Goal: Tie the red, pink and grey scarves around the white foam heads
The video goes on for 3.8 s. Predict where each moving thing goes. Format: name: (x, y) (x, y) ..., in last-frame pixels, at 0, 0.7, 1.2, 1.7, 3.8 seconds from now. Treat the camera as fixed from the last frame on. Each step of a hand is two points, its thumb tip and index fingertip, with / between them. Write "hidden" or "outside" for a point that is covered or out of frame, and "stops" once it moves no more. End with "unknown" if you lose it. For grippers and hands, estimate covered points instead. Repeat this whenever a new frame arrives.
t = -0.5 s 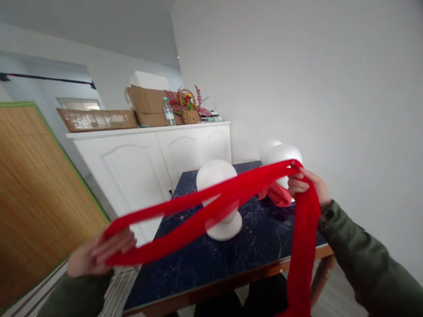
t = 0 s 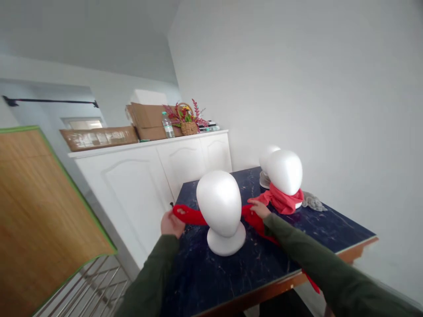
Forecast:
red scarf: (250, 217) (232, 250) (231, 251) (216, 244) (320, 234)
left hand: (176, 209)/(177, 209) (245, 262)/(250, 251) (223, 248)/(219, 238) (200, 237)/(195, 226) (242, 226)/(240, 221)
right hand: (252, 206)/(248, 199) (239, 252)/(234, 249) (248, 249)/(243, 235) (243, 225)/(242, 222) (301, 254)/(296, 247)

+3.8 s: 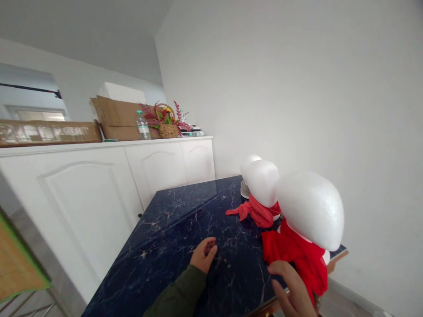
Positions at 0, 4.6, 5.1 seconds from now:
left hand: (216, 246)/(215, 239) (201, 250)/(205, 243) unknown
right hand: (276, 282)/(271, 273) (192, 247)/(185, 259) unknown

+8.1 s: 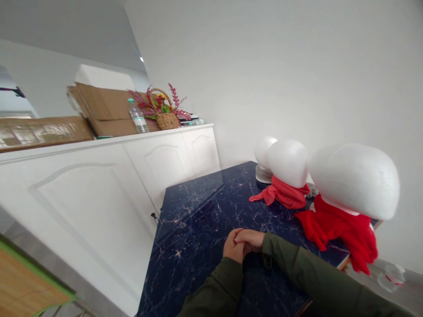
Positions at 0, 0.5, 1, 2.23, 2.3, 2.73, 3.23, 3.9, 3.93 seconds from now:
right hand: (237, 243)/(232, 247) (235, 242)/(233, 247) (239, 241)/(239, 250) (240, 243)/(239, 251) (239, 243)/(240, 252) (327, 238)/(333, 248) (336, 212)/(349, 204) (348, 213)/(356, 206) (350, 213)/(356, 206)

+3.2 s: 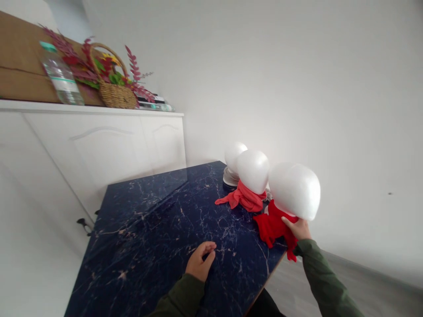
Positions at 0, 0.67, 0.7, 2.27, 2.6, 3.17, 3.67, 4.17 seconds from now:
white foam head: (294, 195) (297, 196) (297, 197) (210, 204) (205, 204) (212, 207) stops
red scarf: (276, 227) (279, 228) (279, 228) (205, 257) (205, 254) (204, 253) (206, 241) (209, 243)
left hand: (214, 251)/(214, 245) (213, 251)/(215, 246) (213, 251)/(215, 246) (201, 245)/(192, 228) (197, 243)/(192, 228) (197, 253)/(202, 235) (153, 232)/(152, 229) (135, 230)/(129, 230)
right hand: (282, 217)/(291, 210) (289, 217)/(295, 210) (290, 217)/(294, 211) (214, 243)/(215, 241) (204, 298)/(196, 282) (211, 237)/(216, 253) (238, 222)/(236, 219) (247, 211)/(247, 209)

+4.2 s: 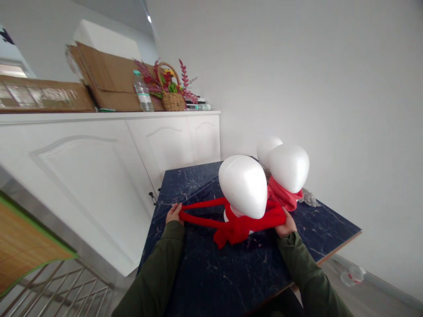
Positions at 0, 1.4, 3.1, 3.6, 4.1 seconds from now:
red scarf: (237, 229) (264, 247) (308, 212) (257, 219) (214, 233)
left hand: (182, 204)/(178, 203) (206, 214)/(203, 207) outside/(284, 285) (194, 227)/(199, 224) (194, 191)/(193, 178)
right hand: (278, 207)/(277, 205) (284, 225)/(282, 215) unknown

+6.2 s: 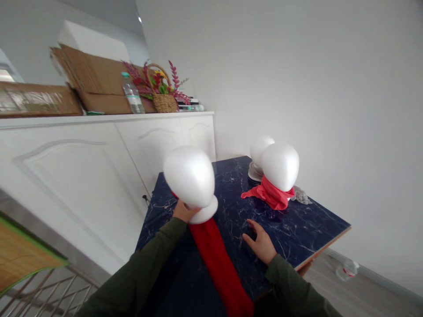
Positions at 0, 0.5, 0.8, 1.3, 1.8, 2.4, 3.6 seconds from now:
white foam head: (191, 183) (153, 183) stops
white foam head: (280, 170) (280, 170) (280, 170) (280, 170) (280, 170) (272, 170) (244, 194)
pink scarf: (273, 195) (273, 195) (273, 195) (273, 195) (271, 195) (267, 197) (224, 216)
left hand: (201, 208)/(190, 194) (164, 203)/(153, 200) (161, 204)/(147, 198) (216, 236)/(217, 222) (216, 236)/(215, 223) (216, 237)/(215, 224) (192, 213)/(194, 211)
right hand: (246, 234)/(247, 220) (241, 240)/(240, 230) (233, 262)/(232, 251) (209, 262)/(202, 265) (290, 190)/(290, 192) (289, 191)/(288, 194) (262, 218)/(260, 214)

